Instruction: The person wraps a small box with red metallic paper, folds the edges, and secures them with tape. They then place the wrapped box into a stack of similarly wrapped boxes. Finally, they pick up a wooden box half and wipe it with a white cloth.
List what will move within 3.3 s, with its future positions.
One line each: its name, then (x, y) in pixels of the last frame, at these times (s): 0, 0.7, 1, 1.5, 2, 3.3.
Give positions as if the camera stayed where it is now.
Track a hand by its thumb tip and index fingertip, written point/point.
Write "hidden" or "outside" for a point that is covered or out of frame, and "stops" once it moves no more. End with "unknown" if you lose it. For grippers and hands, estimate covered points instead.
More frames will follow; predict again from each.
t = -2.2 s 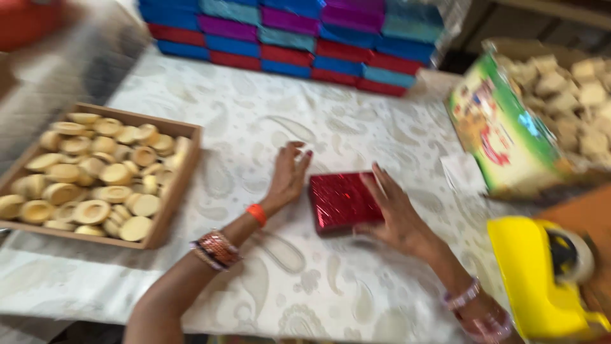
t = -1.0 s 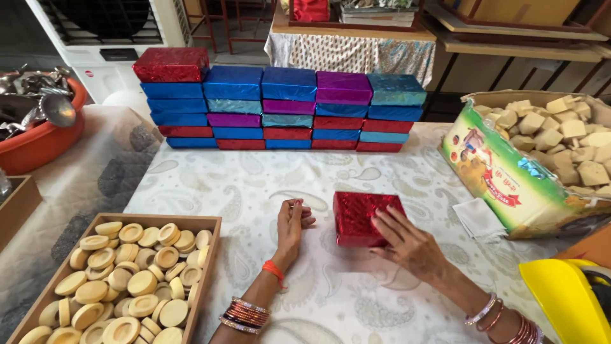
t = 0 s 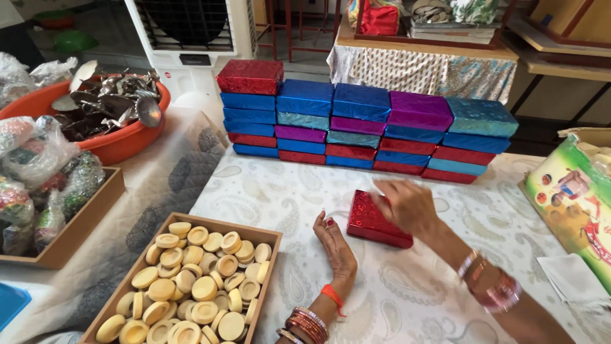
red foil-wrapped box: (379, 220) (379, 220) (379, 220) (379, 220) (379, 220) (378, 200)
blue foil-wrapped box: (305, 97) (307, 97) (305, 98) (306, 98) (291, 163) (303, 204)
left hand: (329, 222)/(323, 212) (335, 219)/(338, 214) (335, 219)/(339, 214) (336, 217)/(337, 213) (360, 221)/(355, 228) (356, 221)/(356, 240)
right hand: (370, 195)/(376, 184) (328, 112)/(317, 96) (332, 114)/(314, 95) (333, 111)/(317, 99) (321, 174)/(308, 163) (390, 225)/(389, 196)

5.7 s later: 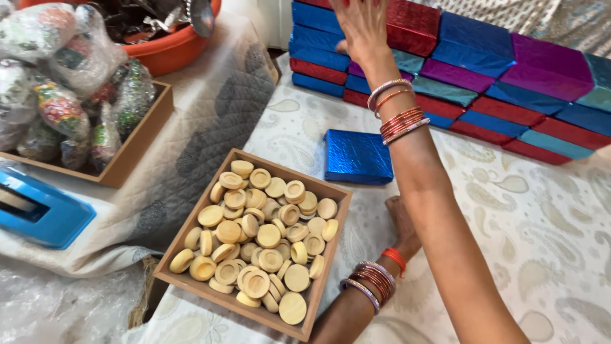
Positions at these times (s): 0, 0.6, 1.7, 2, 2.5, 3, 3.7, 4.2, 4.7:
red patterned foil-wrapped box: hidden (324, 13) (368, 150) (372, 143) (378, 153) (446, 148) outside (335, 12) (335, 10)
blue foil-wrapped box: (317, 16) (314, 53) (364, 178) (371, 170) (370, 178) (415, 175) (427, 167) (452, 169) (448, 169)
left hand: (433, 201)/(426, 205) (415, 182)/(419, 195) (375, 171)/(379, 165) (378, 170)/(382, 165) (384, 174)/(385, 166) (431, 188)/(416, 173) (432, 182)/(414, 168) (433, 188)/(416, 171) (416, 173)/(398, 160)

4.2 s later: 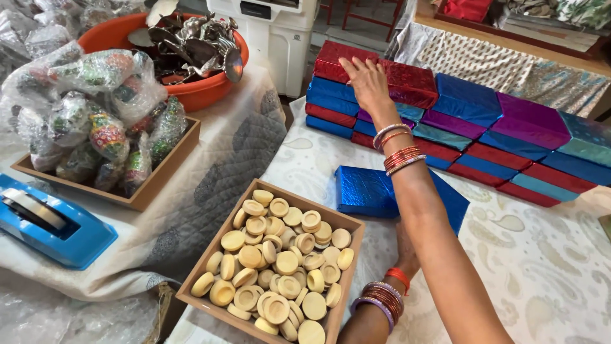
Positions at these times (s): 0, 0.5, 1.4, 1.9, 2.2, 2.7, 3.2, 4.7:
blue foil-wrapped box: (366, 191) (366, 191) (366, 191) (366, 191) (366, 191) (366, 191) (366, 191) (446, 73)
blue foil-wrapped box: (447, 201) (444, 199) (395, 189) (368, 54) (355, 45) (350, 43) (354, 42) (363, 51)
left hand: (431, 217)/(415, 201) (416, 201)/(399, 190) (403, 205)/(395, 202) (419, 209)/(423, 207) (438, 222)/(435, 218) (447, 245)/(438, 239) (443, 246)/(440, 244) (469, 279)/(458, 273)
right hand: (349, 81)/(340, 58) (355, 76)/(345, 50) (420, 230)/(411, 196) (379, 97)/(380, 59) (364, 76)/(363, 42) (371, 62)/(360, 46) (376, 63)/(362, 48) (424, 114)/(433, 70)

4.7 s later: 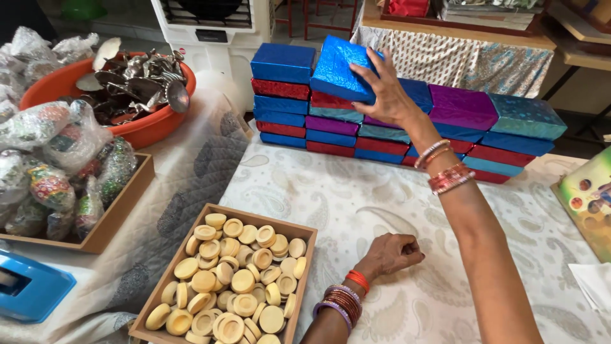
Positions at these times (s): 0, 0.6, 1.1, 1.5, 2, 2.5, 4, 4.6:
left hand: (422, 258)/(414, 254) (420, 256)/(412, 253) (420, 255)/(412, 252) (418, 257)/(409, 247) (419, 261)/(412, 247) (423, 255)/(414, 251) (426, 271)/(428, 260) (422, 274)/(418, 265)
right hand: (356, 108)/(352, 67) (341, 85)/(338, 68) (319, 99)/(324, 61) (317, 94)/(324, 59) (319, 94)/(325, 63) (355, 184)/(346, 170) (540, 209)/(594, 180) outside

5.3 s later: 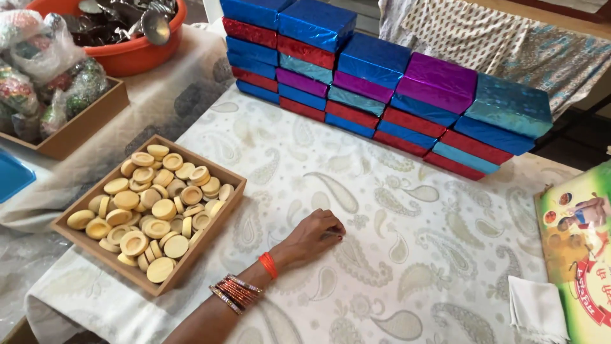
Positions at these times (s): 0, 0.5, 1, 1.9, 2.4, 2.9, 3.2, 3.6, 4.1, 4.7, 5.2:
faceted wooden piece with a peg: hidden hidden hidden (328, 313) (328, 313) (328, 313) (328, 313) (328, 313) (357, 297) (385, 280) (382, 289)
small white cloth: (536, 309) (536, 309) (536, 309) (528, 269) (526, 265) (485, 242) (405, 231) (437, 243) (486, 271) (444, 243) (426, 258)
left hand: (340, 239)/(340, 233) (339, 239)/(340, 234) (333, 238)/(335, 234) (332, 211)/(339, 207) (333, 217)/(338, 215) (333, 208)/(335, 197) (366, 249)/(360, 217) (373, 252)/(367, 224) (374, 289)/(378, 267) (411, 267)/(404, 240) (401, 263)/(399, 251)

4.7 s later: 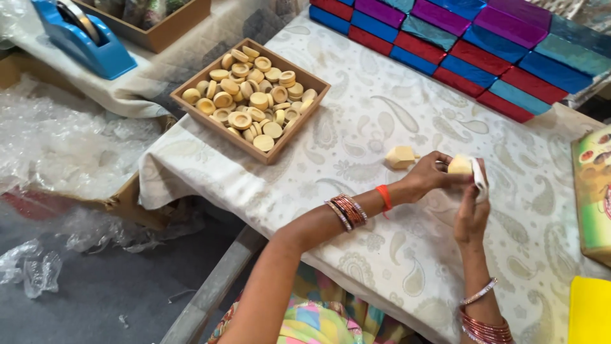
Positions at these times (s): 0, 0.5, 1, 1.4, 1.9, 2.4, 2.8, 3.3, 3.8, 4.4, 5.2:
faceted wooden piece with a peg: (459, 167) (456, 174) (467, 181) (476, 185) (472, 187) (472, 183) (480, 186) (482, 184) (476, 182) (476, 179) (470, 176)
small white cloth: (479, 179) (469, 185) (481, 184) (494, 181) (491, 185) (489, 183) (500, 177) (501, 177) (494, 179) (482, 186) (494, 169)
left hand: (465, 178)/(454, 163) (455, 176)/(449, 172) (460, 185)/(459, 182) (466, 188)/(466, 188) (462, 187)/(465, 187) (461, 183)/(463, 183) (465, 183)/(468, 183) (465, 180)/(470, 184) (463, 178)/(465, 182) (459, 178)/(460, 171) (462, 179)/(461, 175)
right hand: (474, 186)/(477, 171) (459, 188)/(477, 166) (469, 193)/(492, 166) (479, 192)/(501, 163) (474, 197)/(498, 167) (474, 194)/(499, 164) (485, 188)/(509, 161) (484, 189)/(508, 160) (486, 185)/(491, 166) (482, 193)/(478, 173) (486, 181)/(505, 156)

